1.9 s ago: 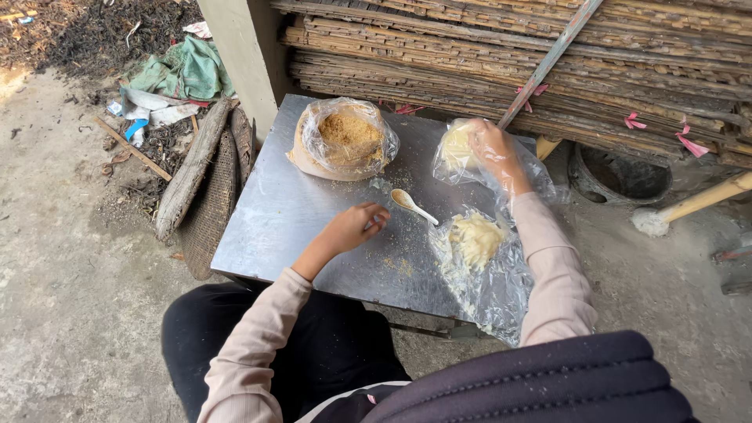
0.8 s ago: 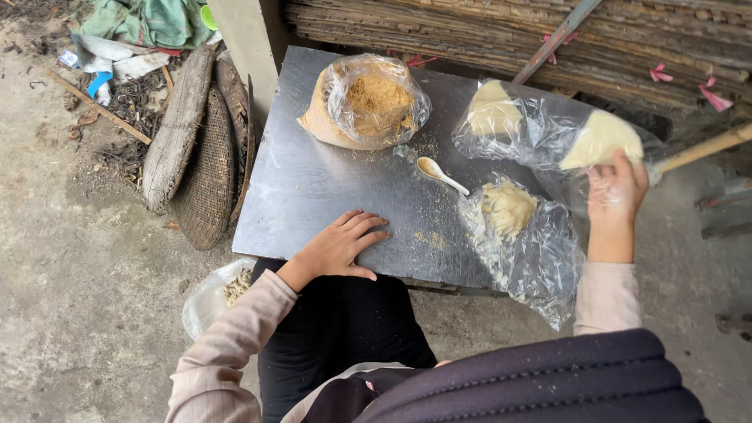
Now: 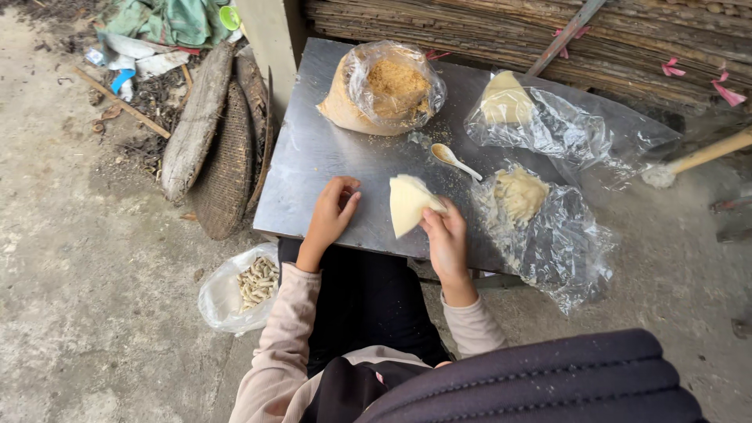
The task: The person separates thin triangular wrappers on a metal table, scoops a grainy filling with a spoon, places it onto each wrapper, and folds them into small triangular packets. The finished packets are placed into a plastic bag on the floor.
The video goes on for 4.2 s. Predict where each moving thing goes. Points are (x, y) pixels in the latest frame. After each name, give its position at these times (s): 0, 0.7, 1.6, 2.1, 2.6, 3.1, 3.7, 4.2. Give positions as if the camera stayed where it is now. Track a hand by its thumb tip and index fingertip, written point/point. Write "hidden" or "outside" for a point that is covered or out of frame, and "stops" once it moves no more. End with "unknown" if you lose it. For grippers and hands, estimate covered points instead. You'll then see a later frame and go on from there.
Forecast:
stack of triangular wrappers: (410, 203) (347, 193) (349, 183) (350, 182) (353, 184) (356, 185) (348, 187) (350, 190)
thin triangular wrapper: hidden hidden hidden hidden hidden hidden (371, 201) (421, 190)
left hand: (355, 195)/(352, 187) (335, 206)/(332, 185) (333, 188)/(331, 181) (339, 186)/(338, 179) (339, 192)/(334, 186) (346, 188)/(341, 181) (333, 193)/(326, 175) (331, 190)/(328, 186)
right hand: (427, 209)/(425, 196) (391, 217)/(387, 197) (400, 193)/(397, 181) (353, 194)/(352, 188) (361, 206)/(359, 199) (373, 206)/(373, 201) (366, 230)/(371, 207) (439, 191)/(426, 185)

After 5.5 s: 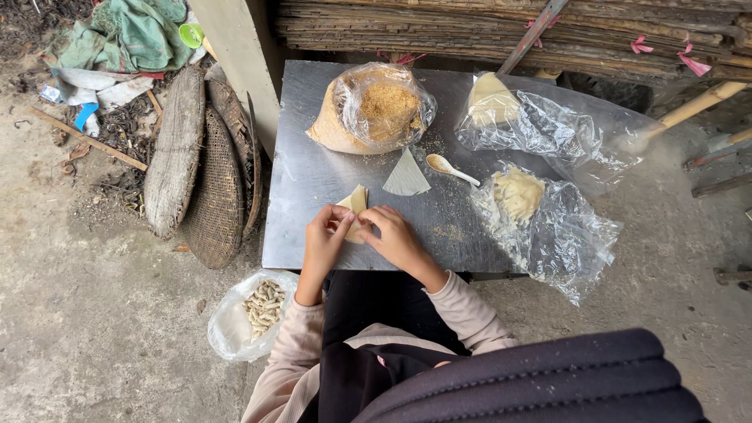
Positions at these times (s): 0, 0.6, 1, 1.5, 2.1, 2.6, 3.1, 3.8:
thin triangular wrapper: (361, 204) (362, 220) (376, 217) (405, 186) (407, 192) stops
thin triangular wrapper: hidden hidden hidden (344, 232) (361, 228) (408, 180) (405, 207) (435, 172)
left hand: (351, 216)/(349, 214) (358, 221)/(354, 220) (351, 223)/(350, 227) (333, 224)/(329, 217) (351, 235)/(347, 216) (357, 237)/(353, 218) (353, 241)/(350, 226) (354, 239)/(351, 227)
right hand: (358, 232)/(361, 218) (361, 235)/(359, 228) (390, 208)/(384, 210) (400, 202)/(405, 197) (383, 243)/(390, 211) (420, 189)/(421, 183) (399, 225)/(402, 218) (432, 181)/(437, 176)

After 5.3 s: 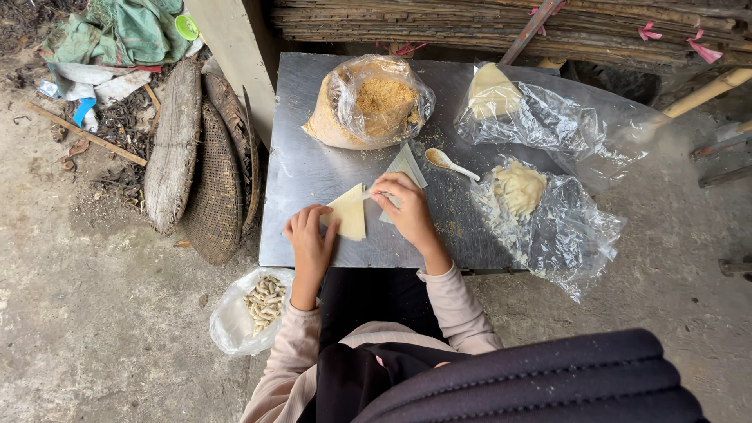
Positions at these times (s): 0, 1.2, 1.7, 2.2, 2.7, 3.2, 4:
thin triangular wrapper: (355, 200) (408, 223) stops
thin triangular wrapper: hidden hidden hidden hidden hidden (340, 221) (372, 231)
left hand: (338, 221)/(328, 210) (392, 234)/(387, 224) (390, 233)/(386, 229) (392, 240)/(386, 230) (361, 232)/(353, 226) (349, 222)/(345, 221) (365, 239)/(349, 214)
right hand: (378, 194)/(377, 187) (422, 232)/(424, 229) (423, 235)/(425, 231) (434, 236)/(432, 226) (427, 240)/(424, 232) (423, 249)/(420, 240) (429, 252)/(425, 246)

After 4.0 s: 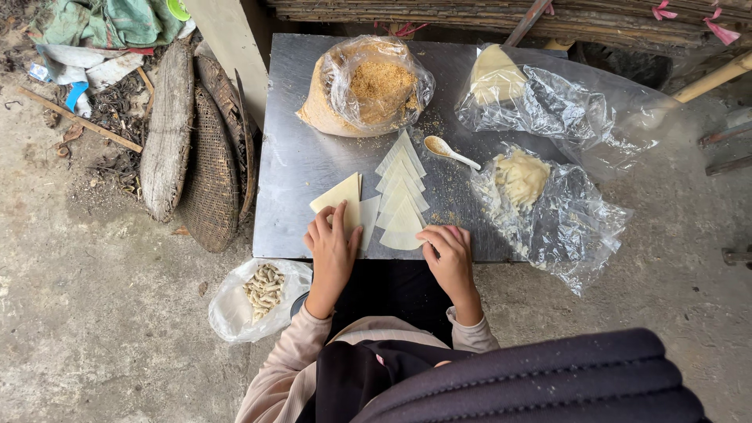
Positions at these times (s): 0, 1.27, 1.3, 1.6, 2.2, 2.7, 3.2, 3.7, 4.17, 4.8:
thin triangular wrapper: (367, 220) (403, 235) (401, 239) (407, 231) stops
thin triangular wrapper: hidden (409, 228) (409, 229) (428, 213) (415, 246) (411, 236) (407, 243) (417, 250) stops
left hand: (360, 228)/(343, 202) (382, 242)/(383, 225) (383, 242)/(385, 227) (396, 251)/(397, 235) (407, 259)/(409, 243) (396, 229)/(399, 221) (392, 262)/(391, 253) (398, 270)/(396, 253) (398, 248)/(399, 234) (401, 242)/(391, 211)
right hand: (425, 240)/(421, 234) (422, 231)/(422, 223) (424, 229)/(424, 221) (437, 226)/(441, 221) (415, 266)/(412, 253) (422, 230)/(423, 221) (420, 259)/(417, 252) (518, 223)/(520, 199) (522, 221)/(517, 196) (535, 226)/(519, 213)

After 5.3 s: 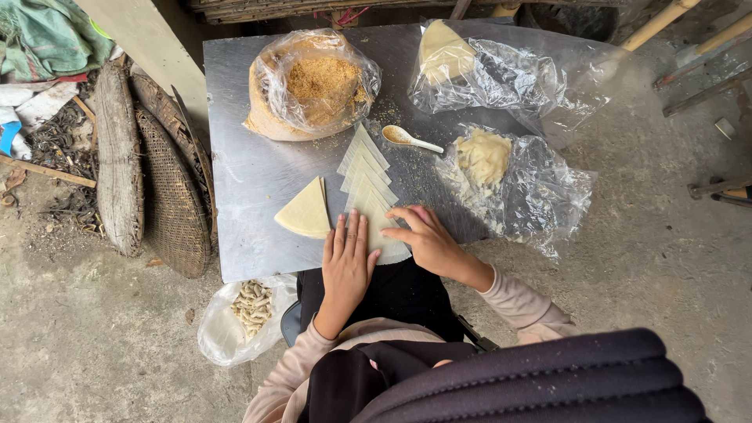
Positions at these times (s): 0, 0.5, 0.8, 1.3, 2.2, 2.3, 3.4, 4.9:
left hand: (381, 248)/(362, 216) (367, 267)/(366, 260) (378, 274)/(366, 255) (385, 237)/(355, 206) (393, 240)/(353, 204) (392, 240)/(353, 204) (388, 237)/(352, 203) (384, 237)/(352, 206)
right hand: (410, 235)/(385, 231) (425, 222)/(396, 219) (418, 223)/(390, 221) (405, 214)/(381, 191) (407, 195)/(366, 194) (408, 185)/(363, 185) (391, 165)/(363, 144) (381, 125)/(381, 111)

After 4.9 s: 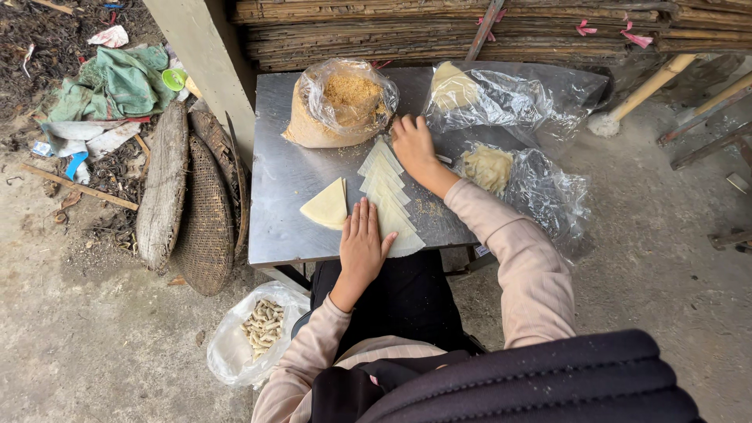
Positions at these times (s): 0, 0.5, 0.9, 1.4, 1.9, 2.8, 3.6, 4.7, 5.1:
white soup spoon: (442, 157) (442, 157) (442, 157) (442, 157) (442, 157) (442, 157) (442, 157) (383, 96) (360, 72)
left hand: (396, 232)/(370, 203) (376, 205)/(371, 192) (366, 182)/(361, 170) (370, 182)/(363, 158) (371, 185)/(361, 161) (371, 183)/(360, 160) (390, 249)/(381, 233) (381, 249)/(379, 243) (380, 248)/(377, 244)
right hand: (398, 143)/(398, 132) (511, 208)/(496, 190) (520, 215)/(497, 206) (426, 183)/(394, 168) (400, 160)/(377, 142) (416, 130)/(393, 109) (417, 190)/(417, 176) (370, 75)/(369, 71) (385, 65)/(383, 69)

